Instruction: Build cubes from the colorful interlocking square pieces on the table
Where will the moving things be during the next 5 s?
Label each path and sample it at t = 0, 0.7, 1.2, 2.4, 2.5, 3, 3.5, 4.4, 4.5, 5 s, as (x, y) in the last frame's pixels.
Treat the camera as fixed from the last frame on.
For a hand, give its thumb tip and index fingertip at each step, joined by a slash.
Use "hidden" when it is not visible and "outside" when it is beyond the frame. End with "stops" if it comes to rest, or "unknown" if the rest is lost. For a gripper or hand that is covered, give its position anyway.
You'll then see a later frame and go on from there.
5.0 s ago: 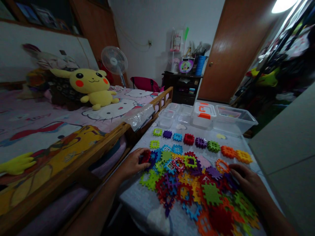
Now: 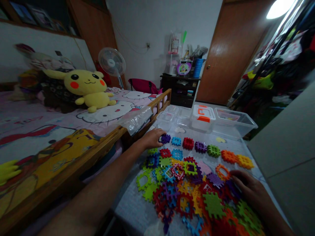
red window piece: (178, 171) (178, 171) (178, 171) (178, 171) (178, 171) (168, 151) (163, 155) (154, 162) (154, 161) (154, 159)
left hand: (162, 144)/(167, 136) (165, 142)/(170, 136) (163, 141)/(169, 133) (160, 159)/(160, 148) (164, 159)/(163, 148) (168, 158)/(169, 146) (169, 171)/(179, 168) (153, 158)/(156, 155) (154, 161)/(156, 154) (156, 166)/(160, 154)

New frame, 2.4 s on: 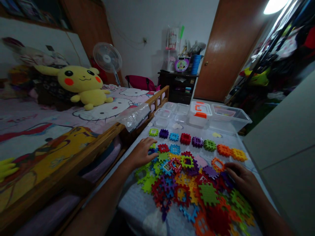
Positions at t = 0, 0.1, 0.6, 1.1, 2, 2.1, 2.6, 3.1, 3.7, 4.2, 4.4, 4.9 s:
red square piece: (163, 148) (163, 148) (163, 148) (163, 148) (163, 148) (163, 148) (163, 148) (163, 148) (167, 153) (186, 136) (188, 134) (187, 137)
red window piece: (175, 165) (175, 165) (166, 146) (161, 150) (152, 156) (152, 155) (152, 154) (163, 152) (165, 151) (185, 134) (188, 132) (186, 136)
left hand: (158, 154)/(158, 144) (161, 154)/(161, 143) (166, 153)/(167, 141) (167, 164)/(177, 162) (151, 153)/(154, 150) (152, 156)/(154, 150) (154, 160)/(158, 149) (163, 158)/(166, 153) (164, 157)/(167, 151) (184, 141)/(187, 133) (185, 139)/(190, 133) (186, 141)/(190, 131)

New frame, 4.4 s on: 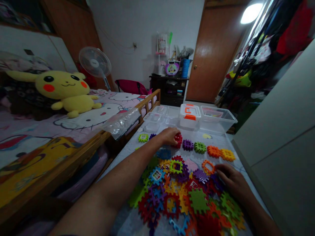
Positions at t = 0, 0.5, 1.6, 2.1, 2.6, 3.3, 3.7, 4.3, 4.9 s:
dark blue square piece: (217, 182) (217, 182) (217, 182) (217, 182) (217, 177) stops
purple square piece: (200, 176) (200, 176) (200, 176) (200, 176) (200, 176) (200, 176) hidden hidden (176, 164)
lime green frame piece: (176, 167) (176, 167) (176, 167) (176, 167) (176, 167) (176, 167) (176, 167) (165, 164) (166, 155)
left hand: (176, 143)/(180, 137) (176, 145)/(180, 134) (144, 155)/(144, 153) stops
right hand: (217, 170)/(214, 170) (217, 170)/(214, 170) (201, 180)/(200, 176) (212, 169)/(211, 162) (215, 182)/(214, 172) (211, 173)/(209, 168) (183, 184)/(179, 161) (171, 170)/(169, 168) (179, 167)/(179, 160)

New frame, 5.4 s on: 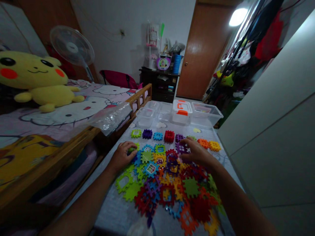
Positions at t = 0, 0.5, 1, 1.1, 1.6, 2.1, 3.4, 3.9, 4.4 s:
dark blue square piece: (206, 163) (206, 163) (206, 163) (206, 163) (206, 163) (206, 163) (201, 156) (186, 158) (186, 158)
purple square piece: (183, 149) (187, 156) (187, 157) (187, 156) (183, 135) (180, 136) stops
right hand: (182, 156)/(180, 145) (193, 163)/(185, 149) (193, 163)/(186, 153) (192, 163)/(186, 154) (185, 142)/(184, 134) (182, 142)/(181, 134) (198, 161)/(197, 152) (189, 159)/(186, 151) (184, 158)/(180, 157)

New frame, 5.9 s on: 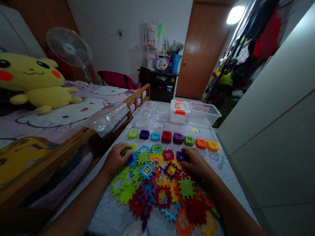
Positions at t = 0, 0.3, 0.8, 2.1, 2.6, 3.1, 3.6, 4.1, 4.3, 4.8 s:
dark blue square piece: (182, 157) (183, 157) (183, 157) (153, 140) (144, 131) stops
lime green frame piece: (157, 149) (157, 149) (157, 149) (157, 149) (157, 149) (157, 149) (157, 149) (157, 149) (158, 150) (164, 158)
left hand: (132, 151)/(131, 150) (132, 151)/(131, 150) (131, 149)/(130, 149) (149, 147)/(153, 136) (140, 136)/(145, 129) (141, 138)/(145, 127) (142, 145)/(147, 143) (155, 154)/(157, 148) (156, 154)/(159, 146) (166, 163)/(165, 158)
right hand: (183, 163)/(180, 152) (184, 163)/(182, 152) (183, 163)/(181, 150) (194, 156)/(194, 141) (207, 159)/(205, 154) stops

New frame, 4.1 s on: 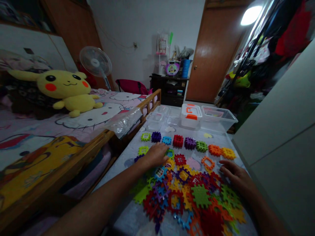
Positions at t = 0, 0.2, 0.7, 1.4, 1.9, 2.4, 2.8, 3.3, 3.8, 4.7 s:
lime green frame piece: (170, 153) (170, 154) (175, 162) (177, 163) (139, 147) (141, 151) (142, 150) (143, 149) (144, 135) (146, 135)
lime green frame piece: (143, 150) (143, 150) (143, 150) (143, 150) (143, 150) (142, 152) (143, 151) (143, 151) (145, 136) (146, 136)
left hand: (167, 157)/(168, 151) (167, 157)/(170, 150) (178, 168)/(176, 162) (180, 172)/(178, 158) (143, 152)/(141, 144) (143, 157)/(142, 147) (145, 157)/(145, 147) (144, 156)/(145, 148) (145, 141)/(145, 135) (145, 141)/(148, 133)

